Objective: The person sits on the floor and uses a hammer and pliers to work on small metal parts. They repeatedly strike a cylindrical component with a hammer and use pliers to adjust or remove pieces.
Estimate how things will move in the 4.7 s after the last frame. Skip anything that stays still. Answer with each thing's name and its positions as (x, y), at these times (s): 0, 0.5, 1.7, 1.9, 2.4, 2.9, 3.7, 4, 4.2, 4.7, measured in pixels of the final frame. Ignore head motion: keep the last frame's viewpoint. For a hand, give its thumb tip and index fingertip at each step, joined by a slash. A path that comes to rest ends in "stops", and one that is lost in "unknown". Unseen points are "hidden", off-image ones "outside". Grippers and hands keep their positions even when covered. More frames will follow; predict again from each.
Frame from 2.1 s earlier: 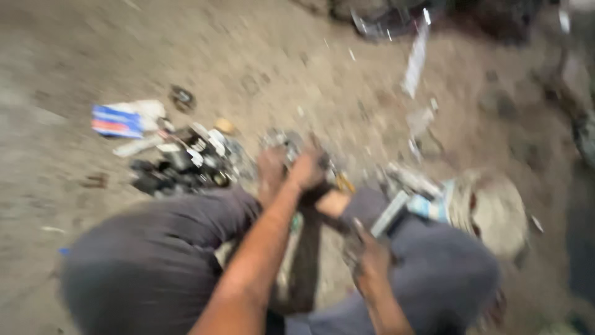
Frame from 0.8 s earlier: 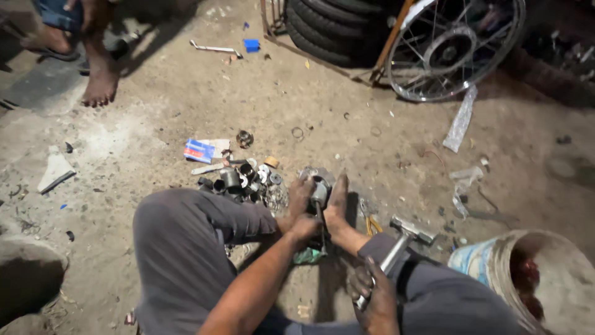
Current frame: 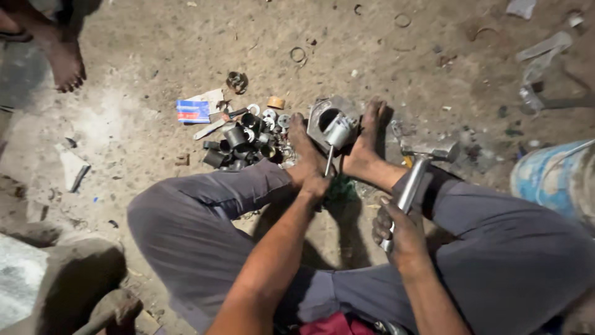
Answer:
steel hammer: (414, 182) (409, 177) (401, 96) (438, 85) (380, 146) (382, 154) (386, 152) stops
long metal rod: (329, 164) (331, 150) (311, 143) (309, 146) (308, 149) (312, 150) (311, 213) (286, 205) (298, 200) (325, 205)
silver cylindrical casing: (338, 131) (345, 123) (328, 128) (325, 135) (326, 127) (337, 127) (355, 161) (452, 152) (422, 159) (387, 184)
left hand: (336, 154)/(292, 125) (334, 155)/(298, 118) (305, 153)/(285, 114) (304, 148)/(296, 129) (307, 163)/(302, 165) (305, 163)/(297, 163) (300, 226)/(298, 218) (277, 227)/(275, 217) (295, 220)/(294, 213) (313, 223)/(307, 217)
right hand: (380, 203)/(382, 207) (375, 204)/(384, 216) (373, 133)/(377, 147) (380, 123)/(382, 134) (366, 154)/(368, 162) (403, 139)/(375, 153) (375, 137)/(377, 143) (470, 132)/(463, 136) (459, 147)/(448, 149) (418, 159)/(411, 172)

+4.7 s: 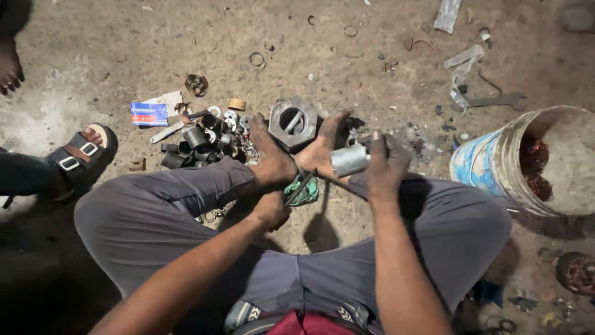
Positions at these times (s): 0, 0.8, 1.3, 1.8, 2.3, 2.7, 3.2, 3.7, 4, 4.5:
long metal rod: (297, 191) hidden hidden hidden hidden hidden hidden (279, 199) stops
silver cylindrical casing: (350, 160) (304, 169) (303, 182) (308, 188) (304, 186) (296, 172) (310, 186) (312, 176) (310, 177) (259, 147)
copper coil assembly with silver end cap: hidden (320, 160) (322, 168) (323, 174) (324, 179) (322, 166) (340, 154) (354, 144) (354, 143) (343, 145)
left hand: (286, 210)/(280, 207) (307, 174)/(272, 127) (298, 197)/(295, 176) (300, 208)/(296, 197) (306, 201)/(303, 185) (310, 181)/(304, 160) (316, 209)/(323, 192) (325, 196)/(322, 162) (322, 195)/(321, 165) (280, 150)/(262, 125)
right hand: (375, 135)/(370, 148) (330, 142)/(329, 144) (297, 162)/(307, 164) (302, 171)/(311, 178) (321, 166)/(321, 173) (331, 140)/(318, 142) (365, 125)/(346, 138) (387, 123)/(367, 132) (387, 123)/(365, 132) (372, 125)/(357, 133)

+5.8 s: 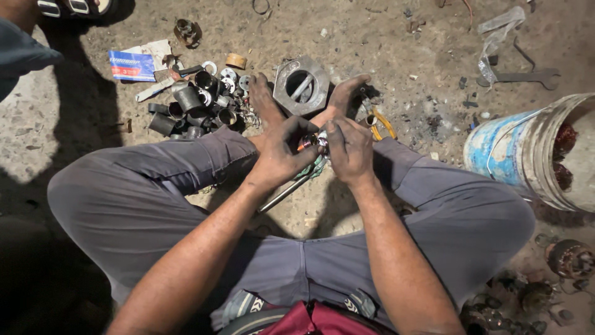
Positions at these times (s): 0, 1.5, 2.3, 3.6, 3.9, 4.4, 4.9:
copper coil assembly with silver end cap: (315, 142) (321, 144) (323, 145) (320, 149) (323, 155) (327, 152) (333, 150)
left hand: (319, 149)/(314, 135) (323, 159)/(320, 128) (312, 146)/(313, 138) (308, 148)/(312, 140) (307, 149)/(320, 142) (319, 149)/(325, 144) (308, 148)/(316, 142)
right hand: (332, 124)/(327, 128) (337, 116)/(335, 131) (338, 113)/(333, 125) (330, 121)/(337, 128) (338, 116)/(343, 133) (347, 111)/(343, 129) (356, 107)/(348, 117)

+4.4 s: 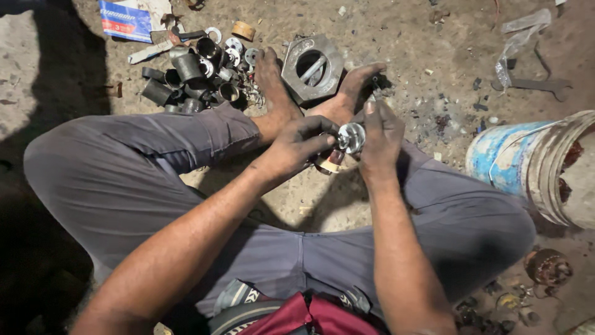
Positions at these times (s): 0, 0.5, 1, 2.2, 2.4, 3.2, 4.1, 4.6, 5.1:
steel hammer: (382, 104) (382, 104) (382, 104) (382, 104) (382, 104) (382, 104) (385, 110) (383, 115) (356, 104)
copper coil assembly with silver end cap: (341, 146) (349, 146) (323, 139) (308, 139) (318, 126) (326, 122) (347, 87) stops
left hand: (333, 142)/(340, 137) (322, 140)/(332, 135) (322, 119)/(317, 124) (265, 88)/(256, 85) (259, 90)/(250, 83) (314, 129)/(314, 123) (341, 77)/(334, 76) (338, 72)/(331, 74) (333, 66)/(329, 71)
right hand: (368, 105)/(361, 123) (380, 102)/(368, 111) (338, 112)/(336, 112) (315, 142)/(319, 117) (324, 140)/(333, 113) (329, 126)/(336, 100) (379, 114)/(376, 118) (374, 125)/(378, 109) (348, 111)/(344, 124)

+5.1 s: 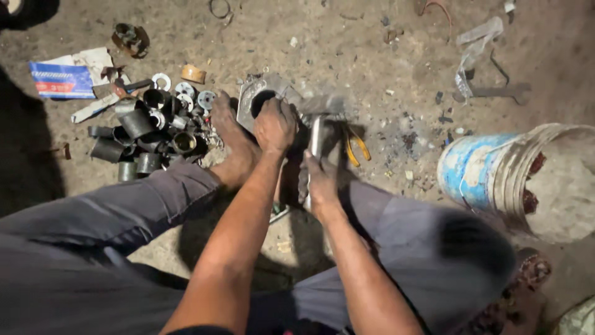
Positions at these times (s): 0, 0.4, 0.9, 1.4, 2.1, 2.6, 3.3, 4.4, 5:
steel hammer: (316, 137) (318, 129) (323, 137) (318, 132) (327, 147) stops
copper coil assembly with silver end cap: (307, 120) (306, 118) (306, 123) (304, 122) (303, 144) (246, 215) outside outside (290, 313)
left hand: (287, 100)/(284, 105) (284, 101)/(281, 107) (283, 104)/(280, 109) (287, 105)/(280, 106) (301, 155)/(298, 129) (254, 233)/(240, 198) outside outside (281, 316)/(280, 304)
right hand: (307, 150)/(305, 163) (312, 141)/(308, 158) (321, 140)/(311, 160) (313, 143)/(305, 162) (311, 159)/(331, 129) (260, 215)/(248, 193) outside outside outside

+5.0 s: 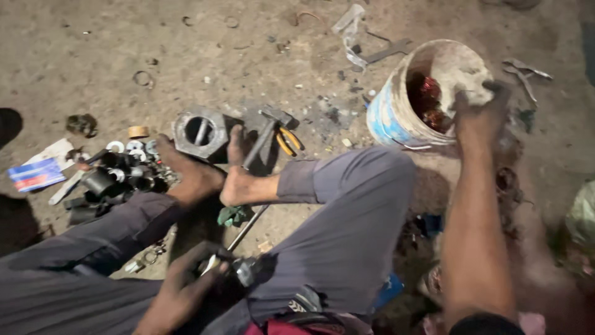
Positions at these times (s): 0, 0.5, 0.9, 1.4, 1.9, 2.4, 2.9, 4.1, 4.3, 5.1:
steel hammer: (263, 136) (263, 136) (263, 136) (263, 136) (263, 136) (263, 136) (263, 136) (271, 150) (277, 145) (228, 143)
copper coil assembly with silver end cap: (232, 269) (207, 235) (201, 233) (207, 211) (212, 218) (219, 214) (220, 212) (222, 140) (221, 135) (224, 138)
left hand: (222, 272)/(223, 265) (189, 217)/(196, 217) (177, 213)/(192, 221) (211, 239)/(193, 204) (185, 205)/(203, 227) (206, 221)/(205, 213) (209, 195)/(206, 197) (206, 132)/(204, 135) stops
right hand: (460, 91)/(494, 79) (205, 253)/(197, 209) (210, 255)/(205, 223) (219, 197)/(216, 207) (227, 193)/(223, 212) (222, 189)/(231, 208) (220, 191)/(222, 206) (268, 147)/(276, 151) (274, 144)/(274, 154) (227, 139)/(227, 155)

